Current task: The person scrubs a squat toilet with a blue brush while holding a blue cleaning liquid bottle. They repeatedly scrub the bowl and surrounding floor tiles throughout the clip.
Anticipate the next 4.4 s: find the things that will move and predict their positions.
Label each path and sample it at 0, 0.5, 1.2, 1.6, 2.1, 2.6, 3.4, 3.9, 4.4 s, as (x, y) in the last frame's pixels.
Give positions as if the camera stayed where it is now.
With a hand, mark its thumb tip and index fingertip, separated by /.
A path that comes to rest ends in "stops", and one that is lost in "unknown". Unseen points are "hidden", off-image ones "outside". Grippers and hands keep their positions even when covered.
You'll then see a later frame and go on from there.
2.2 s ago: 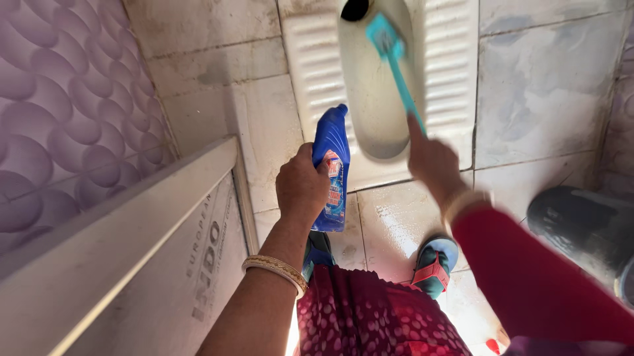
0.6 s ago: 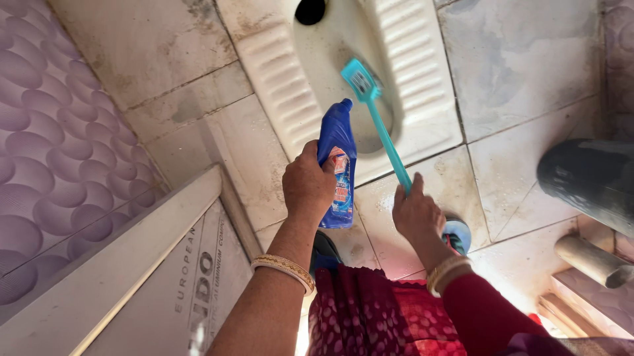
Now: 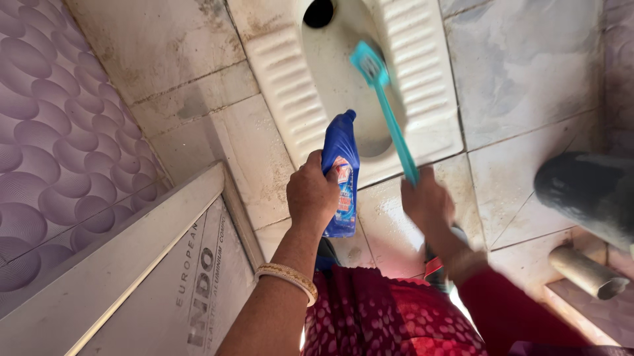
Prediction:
blue cleaning liquid bottle: (342, 174) (350, 159) (343, 160) (344, 164) (347, 163) (349, 157) (366, 145) (362, 152) (354, 157)
turquoise toilet brush: (389, 115) (407, 113) (364, 10) (407, 6) (423, 57) (375, 7) (401, 24) (367, 48) (391, 58)
left hand: (335, 168)/(323, 157) (342, 151)/(329, 146) (336, 153)/(322, 147) (334, 157)/(321, 151) (338, 156)/(325, 148) (342, 150)/(325, 145) (356, 143)/(336, 137) (352, 148)/(337, 145) (347, 154)/(328, 148)
right hand: (404, 182)/(419, 175) (453, 123)/(451, 122) (418, 13)/(431, 9) outside (487, 50)/(492, 48) outside (463, 6)/(473, 15) (382, 38)/(378, 45) (417, 66)/(418, 76)

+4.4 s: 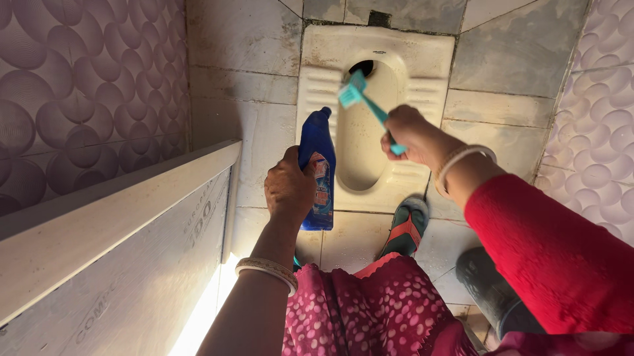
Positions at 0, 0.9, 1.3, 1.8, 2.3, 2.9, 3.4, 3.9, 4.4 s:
blue cleaning liquid bottle: (319, 169) (320, 176) (315, 179) (309, 183) (311, 182) (312, 180) (308, 177) (315, 165) (318, 166)
turquoise toilet brush: (374, 109) (360, 118) (356, 158) (335, 149) (341, 127) (354, 136) (363, 88) (358, 83) (361, 87)
left hand: (314, 165)/(301, 156) (315, 168)/(304, 159) (311, 171)/(300, 162) (304, 175)/(290, 167) (303, 178)/(292, 167) (306, 173)/(295, 169) (301, 172)/(291, 167) (308, 160)/(297, 154) (311, 161)/(300, 156)
right hand: (391, 122)/(389, 130) (367, 154)/(371, 141) (380, 226)/(381, 199) (376, 216)/(365, 188) (385, 193)/(372, 163) (385, 189)/(382, 165) (442, 118)/(418, 104) (453, 100)/(421, 88) (434, 110)/(421, 97)

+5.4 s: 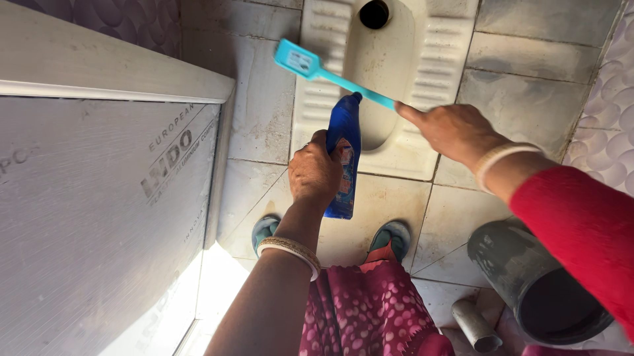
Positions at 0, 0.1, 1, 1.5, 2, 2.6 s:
blue cleaning liquid bottle: (344, 155) (344, 161) (337, 165) (332, 172) (333, 174) (337, 174)
turquoise toilet brush: (342, 82) (369, 109) (304, 102) (386, 144) (379, 163) (369, 158)
left hand: (337, 150)/(326, 141) (340, 154)/(328, 146) (332, 158)/(320, 152) (327, 166)/(314, 153) (329, 165)/(319, 156) (333, 163)/(322, 156)
right hand: (435, 124)/(401, 107) (469, 141)/(434, 127) (385, 146)/(355, 126) (419, 204)/(419, 181) (389, 232)/(394, 204) (389, 237)/(388, 204)

